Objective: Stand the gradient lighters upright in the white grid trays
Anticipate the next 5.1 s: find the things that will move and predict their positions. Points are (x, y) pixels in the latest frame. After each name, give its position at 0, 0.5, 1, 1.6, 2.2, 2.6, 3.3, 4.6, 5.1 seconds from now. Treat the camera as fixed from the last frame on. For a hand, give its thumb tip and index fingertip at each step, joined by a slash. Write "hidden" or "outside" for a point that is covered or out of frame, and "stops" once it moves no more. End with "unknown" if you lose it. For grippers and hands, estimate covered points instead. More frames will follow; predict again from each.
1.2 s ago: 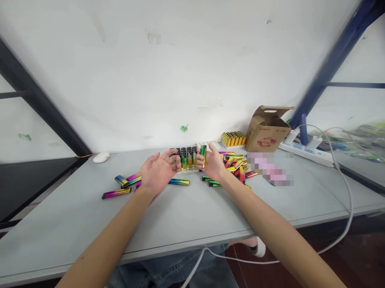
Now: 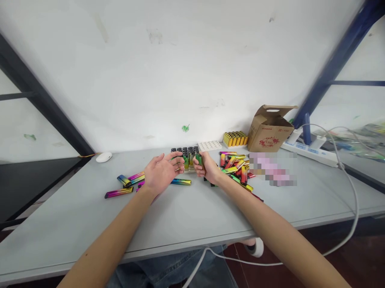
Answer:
green-gold gradient lighter: (199, 159) (201, 153) (194, 160) stops
green-gold gradient lighter: (211, 179) (211, 179) (211, 179) (211, 179) (211, 179) (211, 179) (206, 171) (202, 160) (202, 161)
left hand: (165, 156)/(180, 154) (160, 154)/(170, 156) (164, 165)/(165, 159) (164, 167)/(165, 167) (168, 167)/(168, 168) (169, 168)/(168, 174) (168, 168)/(169, 169) (169, 168)/(169, 165) (169, 168)/(169, 165)
right hand: (198, 154)/(199, 163) (197, 152)/(195, 154) (195, 160)/(191, 156) (195, 161)/(192, 155) (220, 144)/(217, 145) (212, 159)/(210, 160) (200, 176)/(203, 172) (203, 155)/(205, 163) (201, 157)/(203, 163)

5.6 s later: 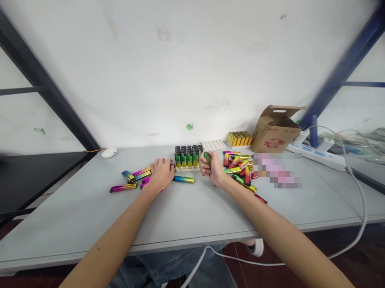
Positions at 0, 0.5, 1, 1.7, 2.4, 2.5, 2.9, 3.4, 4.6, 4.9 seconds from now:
green-gold gradient lighter: (207, 159) (205, 159) (210, 151) (202, 157) stops
green-gold gradient lighter: (223, 183) (223, 183) (223, 183) (223, 183) (223, 183) (223, 183) (223, 183) (223, 183) (222, 183) (205, 178)
left hand: (172, 166)/(172, 163) (172, 163)/(173, 165) (172, 161)/(174, 165) (178, 157)/(181, 158) (173, 155)/(178, 154) (172, 154)/(178, 154) (165, 156)/(170, 150) (161, 160)/(163, 150) (170, 160)/(174, 159) (171, 160)/(174, 159)
right hand: (206, 154)/(206, 161) (208, 150)/(201, 156) (211, 143)/(205, 150) (204, 154)/(202, 151) (204, 156)/(201, 152) (204, 157)/(201, 153) (199, 161)/(195, 156) (171, 195)/(166, 179) (218, 186)/(213, 178) (202, 181)/(199, 182)

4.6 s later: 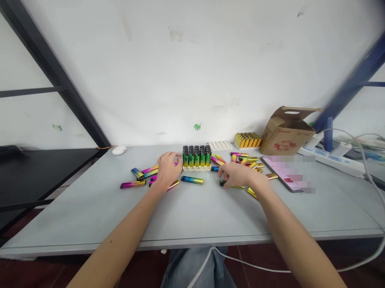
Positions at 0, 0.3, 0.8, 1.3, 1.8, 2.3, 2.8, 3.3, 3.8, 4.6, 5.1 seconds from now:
green-gold gradient lighter: (230, 184) (214, 178) (203, 163) (198, 161) (185, 159) (187, 162) (190, 164) (188, 162) (187, 155) (183, 160) (185, 162)
left hand: (178, 159)/(181, 158) (179, 159)/(182, 158) (180, 155)/(183, 154) (198, 166)/(201, 164) (185, 151)/(193, 158) (186, 152)/(188, 163) (189, 156)/(192, 164) (185, 155)/(191, 161) (191, 151)/(190, 151) (185, 157)/(184, 153) (187, 163)/(186, 160)
right hand: (225, 187)/(220, 179) (210, 181)/(206, 182) (204, 156)/(204, 155) (198, 165)/(204, 159) (218, 147)/(214, 154) (214, 150)/(208, 156) (213, 150)/(207, 156) (213, 151)/(207, 158) (210, 154)/(207, 157) (208, 158)/(206, 160) (208, 159)/(206, 160)

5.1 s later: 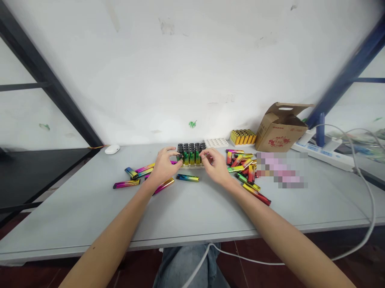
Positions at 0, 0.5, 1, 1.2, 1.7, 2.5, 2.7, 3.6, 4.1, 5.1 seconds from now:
green-gold gradient lighter: hidden hidden hidden hidden hidden (212, 156) (211, 157) (221, 148) (216, 153) (194, 158)
left hand: (181, 161)/(181, 158) (181, 158)/(179, 148) (183, 160)/(182, 149) (182, 161)/(181, 148) (181, 161)/(181, 148) (182, 162)/(181, 148) (182, 162)/(181, 148) (183, 159)/(182, 147) (185, 159)/(184, 148) (197, 166)/(197, 163)
right hand: (203, 156)/(200, 158) (218, 147)/(215, 146) (211, 159)/(212, 159) (214, 157)/(213, 156) (219, 150)/(220, 148) (210, 156)/(210, 154) (208, 159)/(210, 159) (222, 135)/(217, 141) (220, 138)/(215, 150) (194, 161)/(193, 156)

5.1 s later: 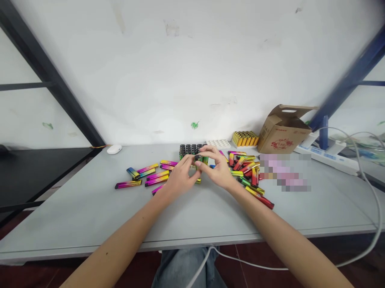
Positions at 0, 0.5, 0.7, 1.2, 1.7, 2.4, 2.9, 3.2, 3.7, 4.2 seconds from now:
green-gold gradient lighter: (197, 159) (184, 156) (184, 160) (186, 163) (187, 164) (183, 156) (184, 162) (184, 162) (185, 162) (188, 161)
left hand: (199, 168)/(199, 165) (190, 156)/(192, 156) (180, 148)/(188, 159) (186, 156)/(188, 163) (185, 155)/(188, 165) (182, 149)/(189, 151) (192, 163)/(193, 160) (191, 164)/(193, 161) (188, 161)/(187, 149) (188, 162)/(181, 147)
right hand: (197, 163)/(196, 158) (214, 153)/(210, 153) (212, 158)/(210, 152) (212, 159)/(211, 152) (211, 159)/(211, 151) (212, 159)/(209, 153) (212, 159)/(209, 155) stops

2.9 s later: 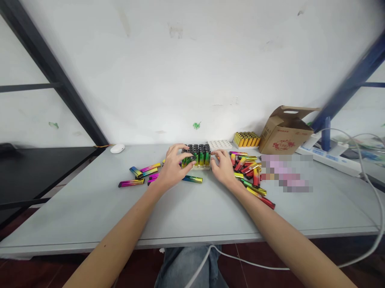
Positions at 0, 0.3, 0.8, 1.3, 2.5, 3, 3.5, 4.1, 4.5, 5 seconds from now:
green-gold gradient lighter: (237, 173) (237, 173) (237, 173) (237, 173) (237, 173) (237, 173) (224, 174) (209, 173) (207, 150) (219, 151)
left hand: (194, 162)/(195, 159) (193, 163)/(194, 160) (190, 160)/(189, 148) (190, 161)/(183, 147) (190, 166)/(182, 149) (188, 163)/(189, 149) stops
right hand: (213, 159)/(210, 155) (213, 160)/(210, 156) (212, 161)/(209, 156) (212, 161)/(209, 156) (226, 158)/(221, 154) (225, 158)/(217, 157) (222, 177)/(221, 173) (205, 163)/(203, 170) (209, 141)/(206, 149) (219, 142)/(221, 151)

